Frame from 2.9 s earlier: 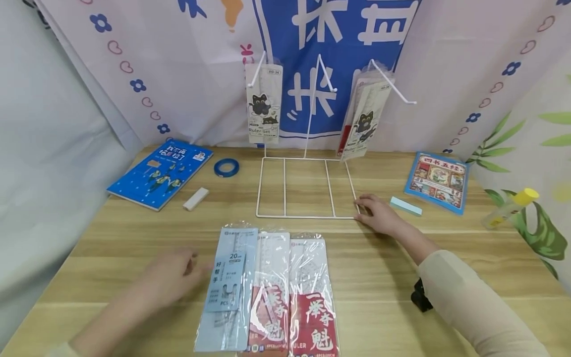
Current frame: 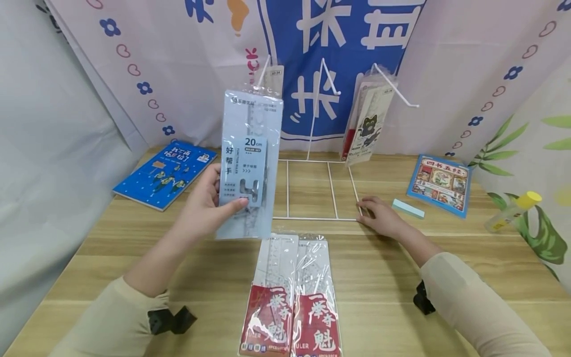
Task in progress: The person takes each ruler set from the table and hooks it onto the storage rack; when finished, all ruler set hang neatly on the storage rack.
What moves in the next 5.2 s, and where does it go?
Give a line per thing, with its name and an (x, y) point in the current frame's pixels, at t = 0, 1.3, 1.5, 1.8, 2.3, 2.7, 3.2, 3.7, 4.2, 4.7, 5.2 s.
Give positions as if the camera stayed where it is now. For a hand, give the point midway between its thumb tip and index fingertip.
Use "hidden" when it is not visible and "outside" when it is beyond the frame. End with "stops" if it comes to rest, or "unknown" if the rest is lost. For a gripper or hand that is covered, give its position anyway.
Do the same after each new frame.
light blue ruler set: (249, 164) (261, 128) (265, 126) (268, 122) (269, 118) (264, 105) stops
red and white ruler set: (271, 295) (271, 295) (271, 295) (271, 295) (271, 295) (271, 295) (271, 295) (271, 293) (272, 291) (276, 288) (275, 278)
left hand: (234, 183) (250, 144) (254, 142) (256, 141) (251, 161) (250, 198) (259, 247) (262, 252) (263, 255) (271, 276) (268, 267)

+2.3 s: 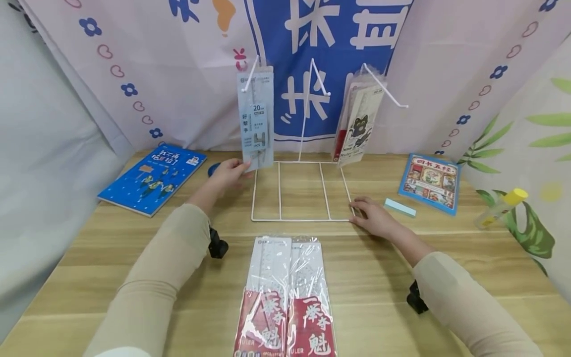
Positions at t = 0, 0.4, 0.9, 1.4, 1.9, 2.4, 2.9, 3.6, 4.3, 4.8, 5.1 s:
light blue ruler set: (257, 120) (248, 107) stops
red and white ruler set: (265, 297) (265, 297) (265, 297) (264, 298) (265, 296) (269, 292) (268, 282) (268, 279) (248, 181) (239, 173) (238, 174)
left hand: (241, 163) (241, 201) (251, 251) (255, 256) (256, 259) (263, 281) (260, 272) (259, 269) (232, 187) (223, 175) (223, 174)

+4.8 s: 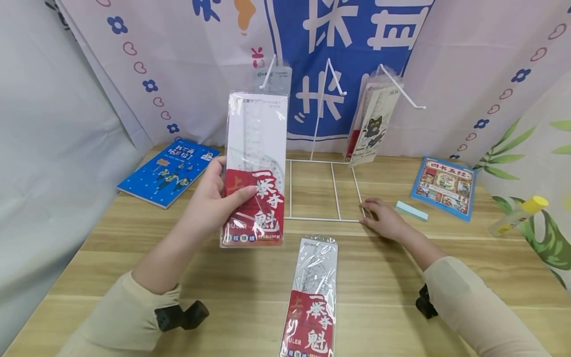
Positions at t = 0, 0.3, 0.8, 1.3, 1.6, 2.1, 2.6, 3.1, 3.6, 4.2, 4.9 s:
red and white ruler set: (255, 169) (255, 170) (257, 162) (266, 137) (269, 126) (269, 118) (271, 118) (272, 112) stops
red and white ruler set: (311, 297) (311, 297) (311, 297) (311, 297) (311, 297) (311, 297) (311, 297) (311, 297) (311, 296) (310, 297) (320, 285)
left hand: (239, 170) (239, 169) (240, 159) (250, 143) (255, 135) (256, 133) (251, 150) (265, 186) (294, 277) (309, 278) (308, 280)

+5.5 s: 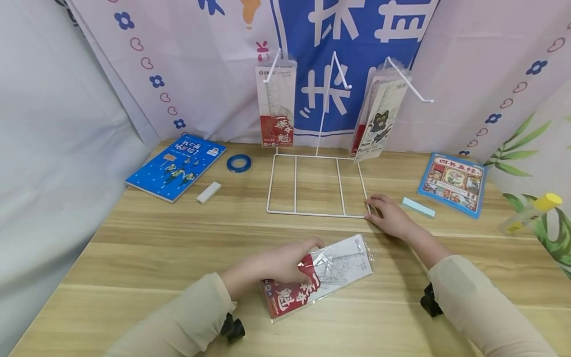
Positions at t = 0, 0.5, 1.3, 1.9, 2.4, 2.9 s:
red and white ruler set: (318, 276) (316, 213) (273, 154) (272, 153) (271, 137) (272, 122)
left hand: (311, 265) (299, 212) (259, 159) (258, 156) (258, 139) (259, 126)

